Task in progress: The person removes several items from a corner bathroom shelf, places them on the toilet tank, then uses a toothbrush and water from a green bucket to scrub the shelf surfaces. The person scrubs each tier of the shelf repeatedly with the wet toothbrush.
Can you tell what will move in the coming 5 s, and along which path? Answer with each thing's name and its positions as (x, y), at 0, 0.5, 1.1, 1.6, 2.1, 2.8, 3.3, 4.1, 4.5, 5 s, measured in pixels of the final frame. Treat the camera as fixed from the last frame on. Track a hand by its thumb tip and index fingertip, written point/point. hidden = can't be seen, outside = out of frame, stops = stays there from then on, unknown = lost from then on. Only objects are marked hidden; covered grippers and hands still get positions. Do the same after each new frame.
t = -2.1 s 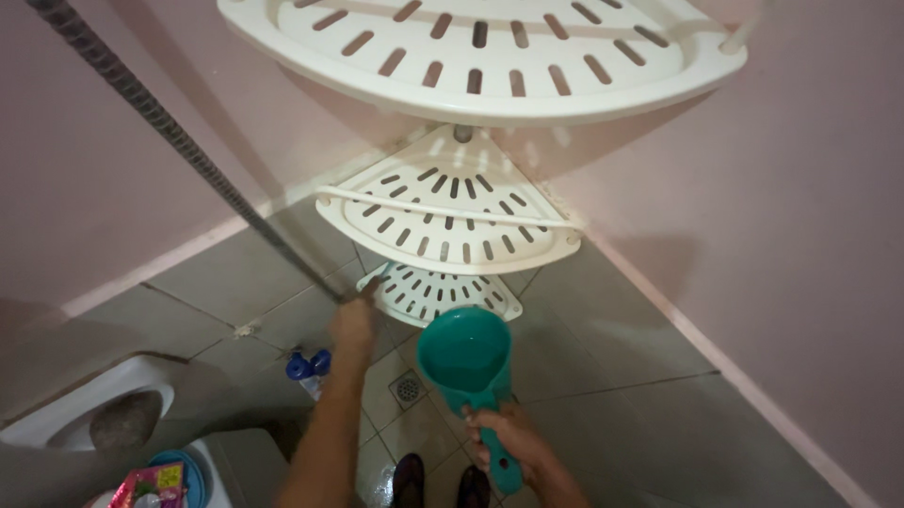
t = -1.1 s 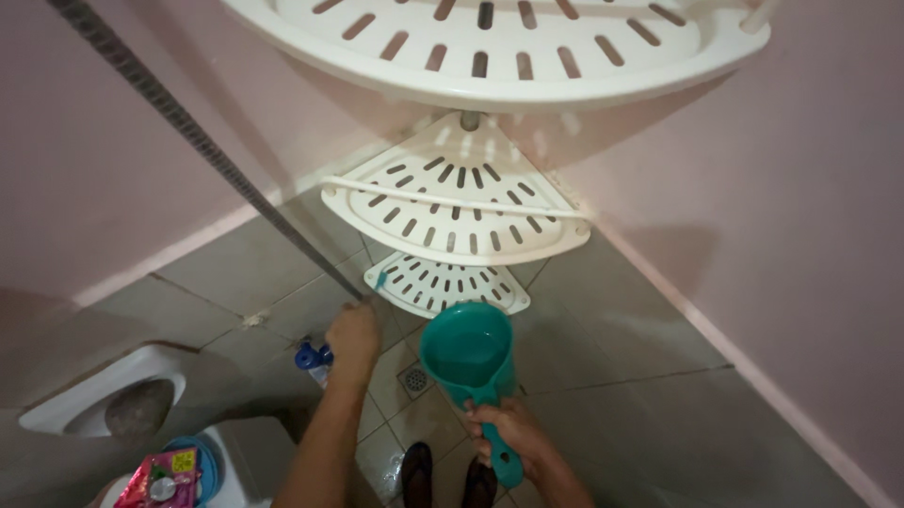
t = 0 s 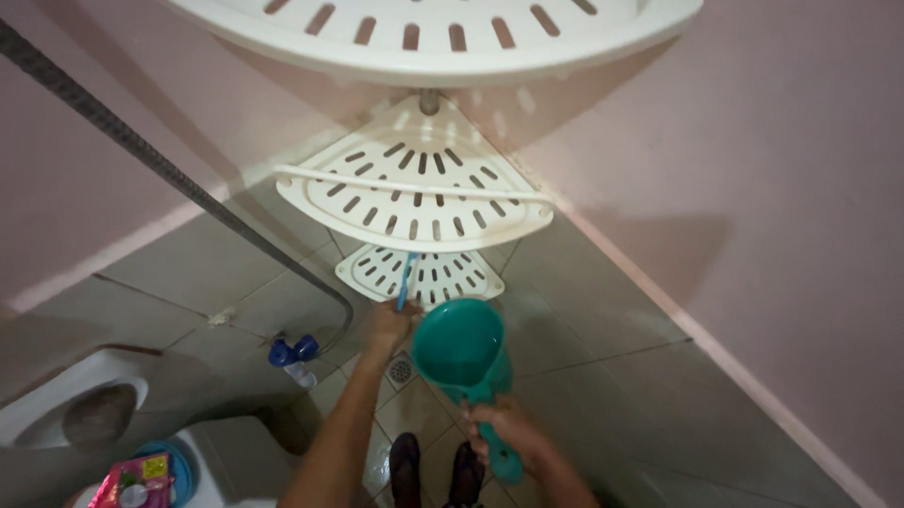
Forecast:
green plastic water dipper: (465, 361) (464, 318) (460, 321) (462, 312) (511, 356) (518, 377) (487, 377) (452, 370) (467, 369) (489, 361)
blue and purple toothbrush: (404, 286) (415, 260) (416, 274) (419, 274) (421, 273) (453, 312) (386, 313) (344, 301) (399, 311) (438, 299)
left hand: (417, 302)/(420, 304) (434, 266)/(435, 262) (421, 278)/(415, 275) (415, 263)/(406, 266) (417, 280)/(413, 286) (436, 340)/(445, 317) (372, 341)/(376, 326) (342, 316)/(342, 316) (392, 311)/(387, 314) (425, 311)/(436, 295)
right hand: (465, 412)/(465, 412) (460, 350)/(468, 355) (461, 348)/(469, 357) (469, 347)/(473, 356) (513, 402)/(507, 402) (522, 426)/(515, 426) (495, 425)/(487, 422) (460, 420)/(453, 416) (476, 419)/(469, 416) (498, 413)/(493, 409)

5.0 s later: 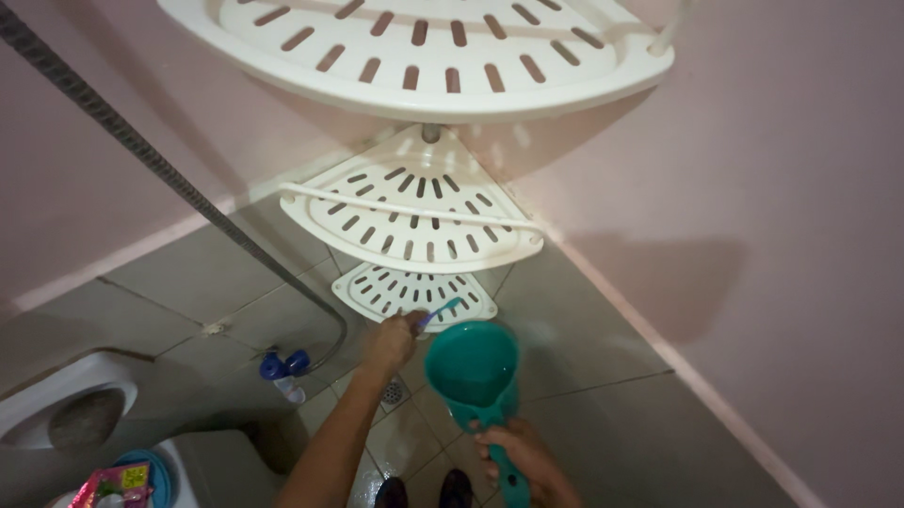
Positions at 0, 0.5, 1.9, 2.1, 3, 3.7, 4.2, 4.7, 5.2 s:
green plastic water dipper: (475, 381) (470, 386) (440, 396) (432, 371) (446, 410) (445, 429) (457, 446) (462, 403) (506, 388)
blue and purple toothbrush: (428, 317) (420, 299) (395, 317) (379, 308) (387, 317) (390, 302) (393, 342) (415, 327) (430, 234)
left hand: (414, 329)/(426, 314) (411, 312)/(415, 297) (389, 367)/(387, 348) (379, 357)/(377, 334) (386, 348)/(387, 371) (386, 338)/(384, 342) (384, 365)/(375, 367) (399, 335)/(403, 329) (410, 260)/(424, 245)
right hand: (480, 433)/(476, 429) (476, 438)/(470, 436) (526, 439)/(471, 456) (540, 434)/(521, 423) (468, 424)/(486, 433) (477, 411)/(496, 415) (492, 422)/(508, 433) (507, 387)/(524, 396) (559, 374)/(571, 380)

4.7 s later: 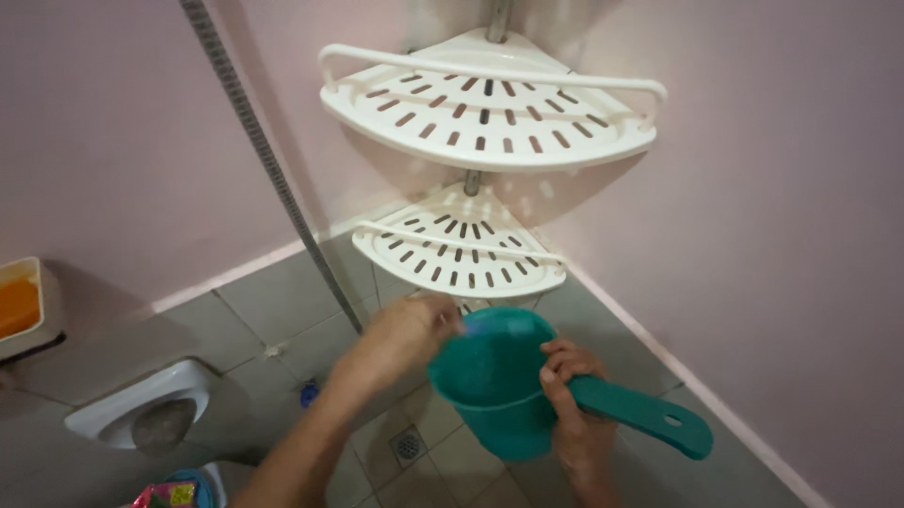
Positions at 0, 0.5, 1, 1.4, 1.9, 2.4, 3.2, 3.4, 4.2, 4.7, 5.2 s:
green plastic water dipper: (507, 384) (544, 374) (559, 370) (557, 368) (538, 368) (493, 363) (471, 348) (470, 348) (496, 353) (503, 365) (523, 373)
blue and purple toothbrush: (466, 325) (477, 252) (507, 278) (508, 258) (470, 249) (455, 246) (405, 237) (430, 244) (448, 258) (414, 262) (461, 297)
left hand: (453, 329)/(455, 328) (461, 272)/(472, 261) (490, 276)/(490, 273) (489, 273)/(491, 257) (446, 287)/(459, 249) (429, 271)/(443, 244) (399, 259)/(403, 238) (412, 264)/(413, 244) (423, 277)/(429, 260) (405, 292)/(411, 273) (441, 312)/(447, 292)
right hand: (544, 371)/(559, 377) (587, 362)/(597, 366) (598, 349)/(605, 357) (599, 346)/(603, 355) (581, 346)/(587, 355) (539, 339)/(545, 343) (526, 318)/(531, 326) (524, 316)/(529, 325) (552, 320)/(559, 328) (554, 333)/(562, 342) (572, 341)/(581, 347)

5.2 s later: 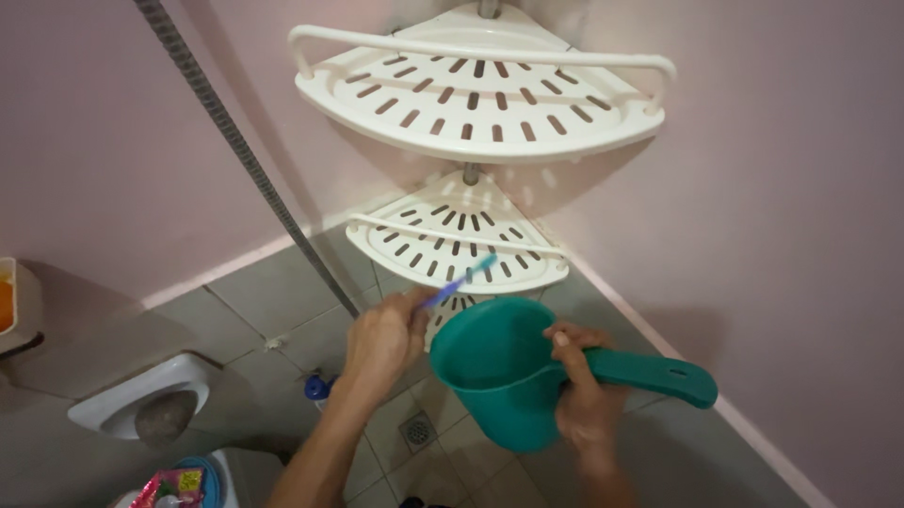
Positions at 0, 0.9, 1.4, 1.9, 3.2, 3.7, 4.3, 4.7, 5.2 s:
green plastic water dipper: (508, 371) (543, 366) (558, 359) (564, 356) (556, 351) (554, 349) (535, 350) (510, 356) (473, 355)
blue and purple toothbrush: (446, 292) (507, 277) (506, 246) (523, 271) (526, 290) (512, 286) (473, 292) (470, 295) (379, 290)
left hand: (425, 308)/(432, 287) (493, 298)/(495, 285) (495, 271)/(493, 252) (502, 290)/(504, 273) (503, 315)/(511, 296) (494, 310)/(499, 292) (436, 317)/(455, 294) (438, 317)/(451, 301) (345, 309)/(361, 292)
right hand: (560, 339)/(570, 345) (598, 336)/(604, 346) (609, 327)/(614, 341) (612, 324)/(616, 335) (598, 322)/(604, 331) (597, 322)/(605, 332) (581, 324)/(588, 333) (556, 328)/(562, 337) (516, 328)/(524, 333)

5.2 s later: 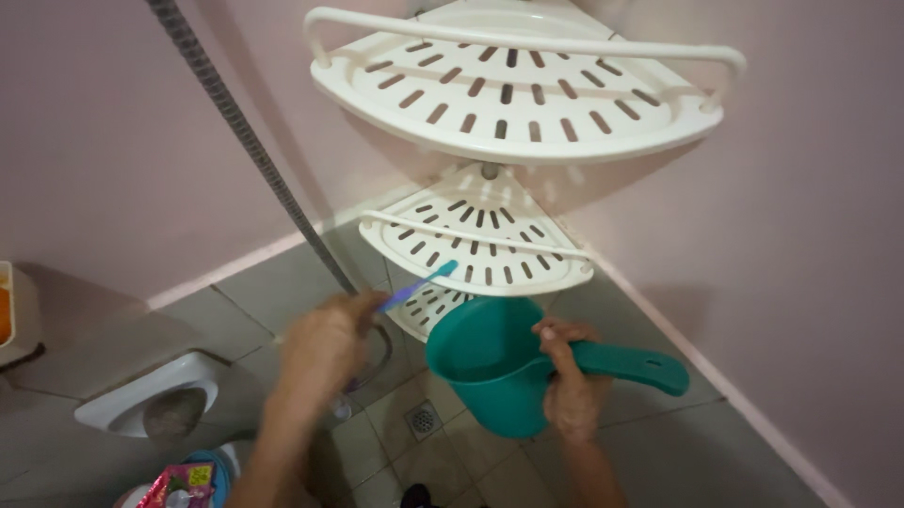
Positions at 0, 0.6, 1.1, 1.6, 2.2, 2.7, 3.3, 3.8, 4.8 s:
green plastic water dipper: (501, 364) (467, 366) (445, 361) (441, 362) (440, 361) (439, 365) (462, 371) (478, 373) (490, 366)
blue and purple toothbrush: (404, 294) (430, 370) (350, 248) (376, 264) (338, 260) (353, 290) (391, 308) (361, 267) (472, 279)
left hand: (370, 314)/(385, 295) (398, 367)/(415, 359) (320, 277)/(335, 256) (347, 307)/(350, 286) (316, 294)/(322, 271) (332, 327)/(337, 301) (357, 363)/(372, 314) (318, 283)/(345, 261) (433, 287)/(459, 270)
right hand: (548, 337)/(557, 342) (497, 347)/(505, 350) (496, 333)/(508, 332) (491, 332)/(500, 336) (489, 332)/(501, 339) (488, 335)/(501, 337) (513, 346)/(526, 346) (527, 352)/(541, 356) (547, 349)/(558, 350)

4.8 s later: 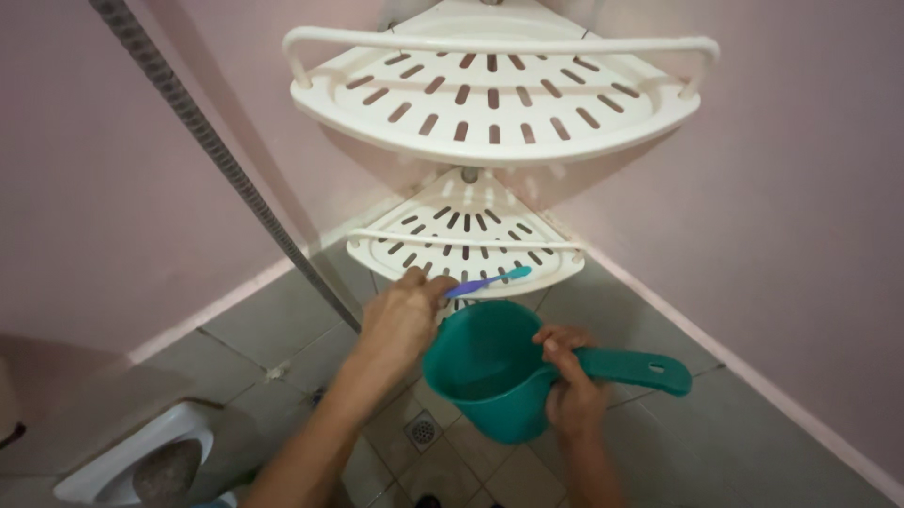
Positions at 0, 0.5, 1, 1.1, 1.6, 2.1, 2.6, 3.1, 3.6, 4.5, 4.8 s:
green plastic water dipper: (497, 371) (524, 362) (511, 366) (505, 365) (478, 369) (463, 363) (458, 361) (466, 362) (466, 362) (493, 369) (489, 386)
blue and purple toothbrush: (469, 286) (507, 254) (447, 238) (426, 246) (402, 264) (383, 280) (390, 295) (400, 262) (404, 296) (454, 258) (454, 258)
left hand: (430, 299)/(455, 279) (462, 277)/(489, 246) (434, 271)/(437, 250) (418, 271)/(416, 254) (392, 294)/(393, 272) (372, 324)/(370, 299) (382, 344)/(375, 326) (413, 316)/(407, 308) (379, 314)/(389, 292) (454, 294)/(466, 288) (476, 390)/(463, 383)
right hand: (552, 347)/(562, 347) (573, 335)/(579, 338) (555, 333)/(560, 329) (547, 333)/(552, 333) (516, 334)/(520, 333) (503, 329)/(509, 327) (492, 327)/(497, 332) (487, 327)/(494, 329) (498, 334)/(507, 336) (530, 346)/(539, 339) (525, 356)/(532, 356)

